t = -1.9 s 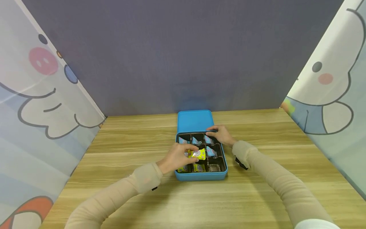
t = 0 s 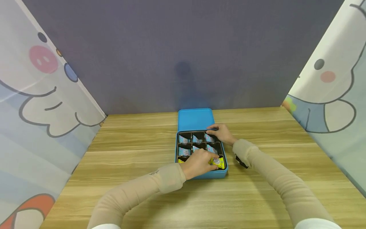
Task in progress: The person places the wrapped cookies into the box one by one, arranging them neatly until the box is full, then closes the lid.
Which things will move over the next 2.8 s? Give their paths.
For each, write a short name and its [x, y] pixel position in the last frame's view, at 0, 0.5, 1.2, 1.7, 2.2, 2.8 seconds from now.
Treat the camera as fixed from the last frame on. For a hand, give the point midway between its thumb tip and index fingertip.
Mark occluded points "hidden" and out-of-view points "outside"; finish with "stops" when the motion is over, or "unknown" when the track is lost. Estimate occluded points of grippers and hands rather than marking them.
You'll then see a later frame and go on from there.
left hand: [220, 166] [221, 165] [221, 165] [214, 161] [189, 154] [170, 117]
right hand: [206, 132] [207, 131] [207, 132] [207, 131] [208, 129] [217, 115]

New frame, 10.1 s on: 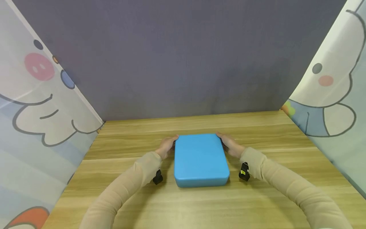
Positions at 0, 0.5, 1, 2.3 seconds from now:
left hand: [179, 139] [178, 139] [178, 147] [180, 163]
right hand: [216, 137] [215, 137] [218, 135] [223, 161]

